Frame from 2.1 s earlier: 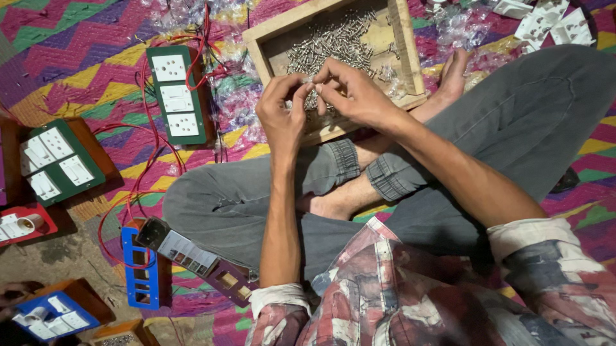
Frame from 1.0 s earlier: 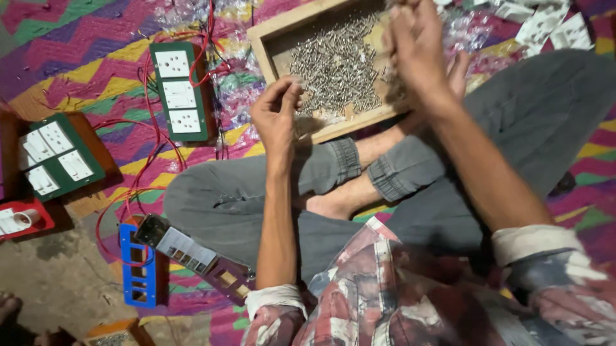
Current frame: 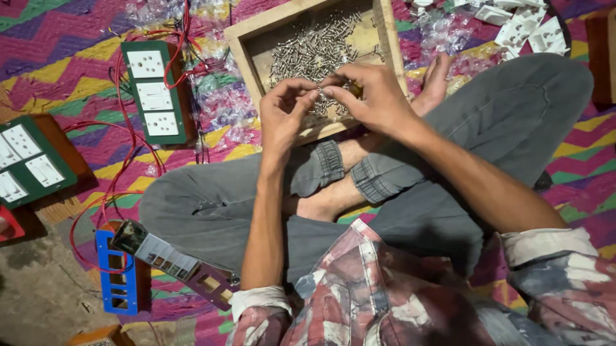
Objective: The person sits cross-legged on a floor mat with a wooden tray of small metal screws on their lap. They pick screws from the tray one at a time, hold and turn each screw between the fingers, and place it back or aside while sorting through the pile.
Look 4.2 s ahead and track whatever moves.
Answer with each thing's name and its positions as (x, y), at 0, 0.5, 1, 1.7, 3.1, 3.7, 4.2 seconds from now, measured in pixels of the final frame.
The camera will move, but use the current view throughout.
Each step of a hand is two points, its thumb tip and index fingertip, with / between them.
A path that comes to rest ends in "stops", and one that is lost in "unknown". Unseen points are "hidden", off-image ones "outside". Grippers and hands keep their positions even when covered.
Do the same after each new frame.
small yellow-handled screwdriver: (352, 89) (337, 101) (342, 93) (348, 83) (344, 80) (346, 82) hidden

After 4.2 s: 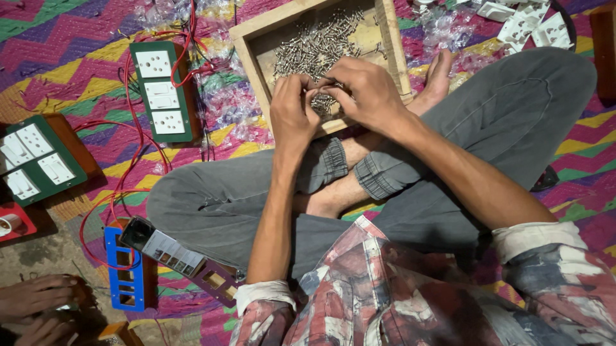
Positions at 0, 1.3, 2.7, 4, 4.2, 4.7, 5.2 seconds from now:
small metal screw with clear plastic: (319, 88) (324, 82) (305, 72) hidden hidden hidden hidden
left hand: (310, 90)/(308, 85) (323, 89)/(320, 79) (303, 75)/(299, 73) (322, 115)/(308, 80) (324, 116)/(313, 85) (322, 106)/(313, 94) (318, 110)/(308, 68)
right hand: (327, 90)/(327, 81) (329, 75)/(334, 69) (344, 60)/(315, 32) (379, 47)/(377, 33) (361, 86)/(353, 68) (339, 88)/(340, 73) (336, 97)/(327, 83)

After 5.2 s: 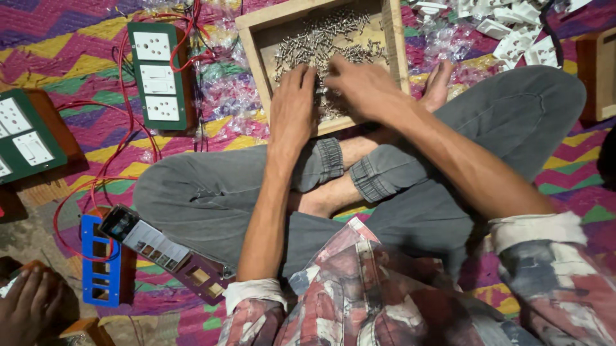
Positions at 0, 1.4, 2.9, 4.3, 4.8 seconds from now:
small metal screw: hidden (327, 67) (315, 64) (302, 62) (323, 59)
left hand: (316, 110)/(311, 66) (311, 86)/(300, 67) (313, 70)/(310, 62) (298, 65)/(294, 61) (318, 62)/(311, 55)
right hand: (336, 98)/(328, 84) (336, 86)/(333, 64) (320, 71)/(324, 64) (319, 79)/(306, 64) (325, 71)/(322, 65)

